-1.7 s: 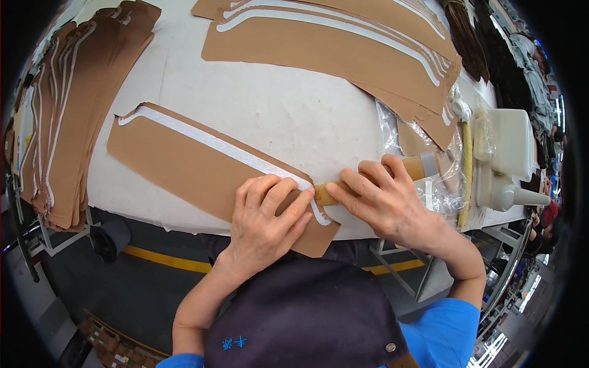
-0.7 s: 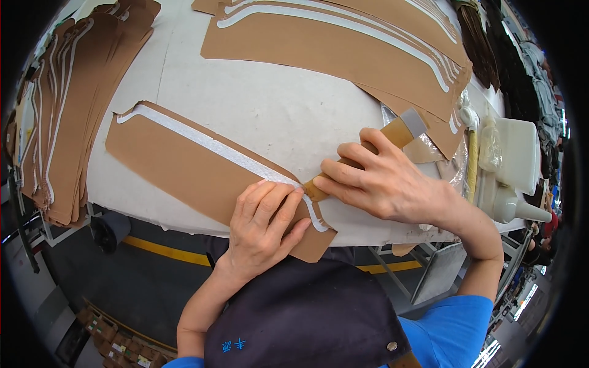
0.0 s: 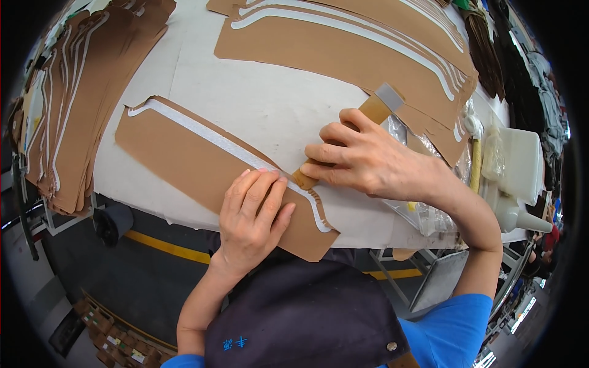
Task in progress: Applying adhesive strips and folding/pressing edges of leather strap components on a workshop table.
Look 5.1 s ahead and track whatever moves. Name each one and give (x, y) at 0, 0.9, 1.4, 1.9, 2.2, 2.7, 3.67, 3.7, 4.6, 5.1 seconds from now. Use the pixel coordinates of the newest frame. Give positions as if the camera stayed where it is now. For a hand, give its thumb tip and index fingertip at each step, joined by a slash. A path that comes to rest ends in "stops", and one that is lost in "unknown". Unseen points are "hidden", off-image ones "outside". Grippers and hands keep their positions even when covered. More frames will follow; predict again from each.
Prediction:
wooden folding tool with grey tip: (348, 136) (288, 99) (248, 79) (202, 61) (235, 98) (225, 95) (196, 80) (194, 79) (191, 75) (261, 213)
tan leather panel with white strip: (219, 172) (218, 172) (219, 167) (221, 162) (238, 191) (236, 195) (232, 198) (231, 197) (237, 197) (245, 204)
left hand: (286, 206)/(287, 182) (234, 168)/(222, 146) (207, 147)/(183, 117) (197, 133)/(168, 108) (228, 175)/(193, 147) (217, 174)/(189, 149) (217, 178)/(188, 151) (216, 178)/(188, 151) (200, 166)/(185, 149) (187, 159)/(177, 133)
right hand: (334, 179)/(315, 167) (287, 139)/(258, 134) (258, 110)/(221, 115) (217, 82)/(187, 96) (251, 123)/(207, 128) (243, 120)/(202, 126) (212, 111)/(189, 122) (210, 112)/(188, 122) (199, 81)/(196, 62) (252, 232)/(246, 220)

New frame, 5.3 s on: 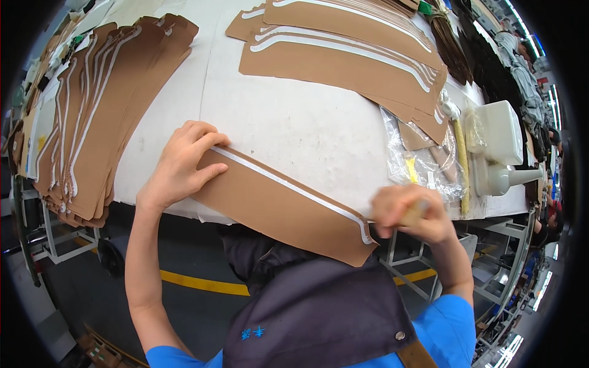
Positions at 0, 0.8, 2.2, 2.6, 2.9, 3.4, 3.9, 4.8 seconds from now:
wooden folding tool with grey tip: (405, 216) hidden (428, 157) stops
tan leather panel with white strip: (274, 204) (119, 121) (123, 112) stops
tan leather panel with white strip: (339, 68) (348, 65) (270, 170) (266, 158) (283, 154) (295, 148) (299, 146) (285, 143)
left hand: (220, 163)/(221, 140) (78, 162)/(76, 159) (209, 156)/(222, 142) (276, 141)/(280, 122) (325, 148)/(326, 142) (338, 154)/(342, 152) (335, 153)/(341, 154) (319, 163)/(330, 148)
right hand: (402, 222)/(388, 217) (313, 97)/(309, 92) (300, 140)/(298, 114) (336, 161)/(334, 151) (352, 167)/(353, 158) (354, 162)/(354, 157) (359, 168)/(352, 161) (351, 173)/(343, 146)

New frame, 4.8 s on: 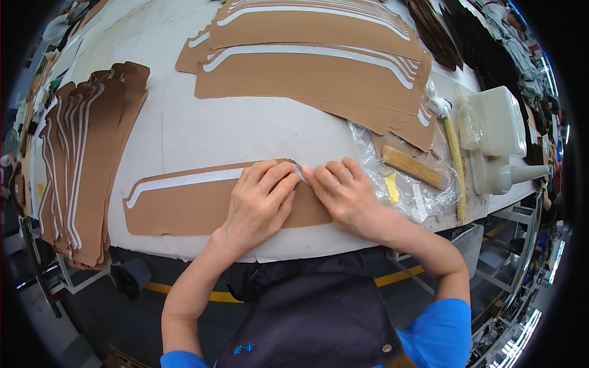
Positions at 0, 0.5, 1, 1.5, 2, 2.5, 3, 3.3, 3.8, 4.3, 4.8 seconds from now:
wooden folding tool with grey tip: (413, 167) (413, 167) (413, 167) (413, 167) (413, 167) hidden hidden hidden (410, 165) (362, 181) (368, 203)
tan leather panel with white strip: (228, 200) (235, 201) (259, 216) (255, 220) (252, 219) (252, 220) (258, 220) (265, 218) (231, 202) (229, 206) (228, 212)
left hand: (287, 192)/(295, 176) (289, 208)/(298, 193) (199, 218)/(188, 209) (199, 215)/(182, 200) (198, 217)/(182, 198) (187, 215)/(175, 196) (190, 212)/(182, 194) (176, 204)/(166, 188) (115, 179)/(112, 171) (302, 220)/(299, 201) (301, 231)/(305, 209)
right hand: (325, 196)/(311, 171) (373, 201)/(362, 179) (228, 181)/(227, 166) (197, 187)/(196, 184) (210, 184)/(191, 190) (210, 186)/(188, 197) (222, 181)/(193, 190) (216, 191)/(180, 193) (414, 181)/(416, 159) (368, 191)/(352, 168) (353, 219)/(327, 204)

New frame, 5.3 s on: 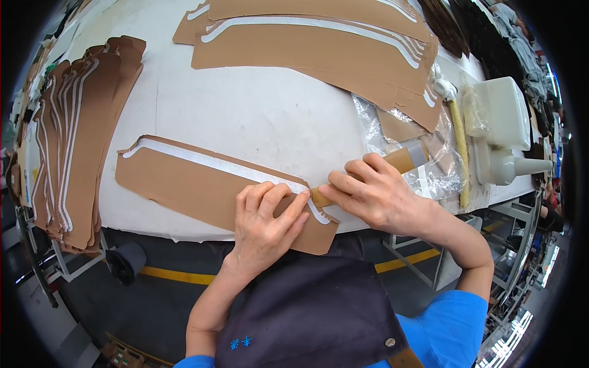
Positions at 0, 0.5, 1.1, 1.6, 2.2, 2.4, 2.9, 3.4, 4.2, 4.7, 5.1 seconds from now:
wooden folding tool with grey tip: (370, 175) (364, 164) (345, 140) (320, 127) (252, 113) (219, 109) (151, 111) (160, 119) (127, 120) (111, 122) (134, 137)
tan leather panel with white strip: (221, 189) (221, 188) (221, 187) (219, 189) (210, 193) (207, 193) (201, 192) (191, 193) (188, 191) (187, 190) (203, 214)
right hand: (350, 204)/(330, 185) (347, 200)/(326, 184) (335, 188)/(315, 175) (316, 176)/(304, 168) (269, 156)/(258, 157) (252, 146)/(236, 152) (211, 132)/(195, 142) (230, 132)/(202, 143) (199, 126)/(177, 139) (178, 118)/(161, 134) (208, 140)/(181, 154)

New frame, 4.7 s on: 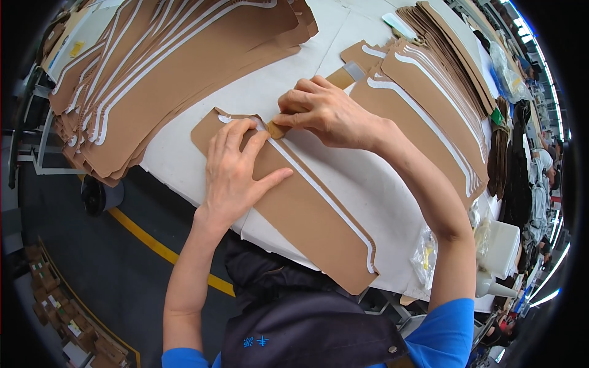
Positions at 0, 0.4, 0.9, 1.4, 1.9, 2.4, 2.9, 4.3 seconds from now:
wooden folding tool with grey tip: (315, 101) (331, 137) (326, 133) (322, 128) (308, 115) (296, 118) (304, 173) hidden
tan leather panel with white strip: (288, 198) (299, 227) (296, 234) (293, 235) (292, 234) (294, 234) (297, 235) (191, 67)
tan leather panel with white strip: (444, 98) (444, 98) (444, 98) (444, 98) (444, 98) (444, 98) (444, 98) (432, 114)
left hand: (282, 170)/(264, 136) (301, 210)/(280, 175) (290, 213)/(278, 177) (279, 204)/(275, 174) (279, 202)/(277, 176) (274, 197)/(273, 176) (269, 183)/(274, 157) (237, 88)/(237, 68)
right hand: (304, 125)/(281, 125) (321, 163)/(294, 160) (317, 160)/(291, 159) (313, 159)/(289, 158) (302, 153)/(282, 155) (279, 149)/(255, 146) (293, 189)/(282, 188) (399, 97)/(401, 93)

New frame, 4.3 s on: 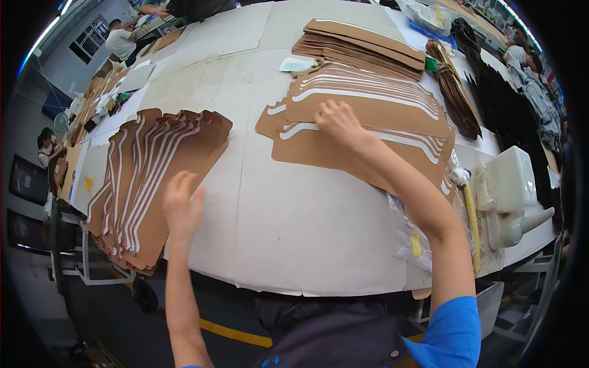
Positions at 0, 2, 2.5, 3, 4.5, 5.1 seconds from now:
tan leather panel with white strip: (368, 112) (372, 95) (530, 137) (307, 250) (280, 246) (281, 246)
left hand: (200, 190)/(194, 177) (318, 101)/(315, 101) (300, 101)/(279, 97) (274, 243)/(281, 225) (339, 233)/(345, 232) (337, 229)/(348, 226)
right hand: (322, 124)/(322, 120) (395, 83)/(390, 78) (555, 152)/(552, 134) (275, 260)/(270, 228) (356, 240)/(355, 236) (362, 251)/(355, 241)

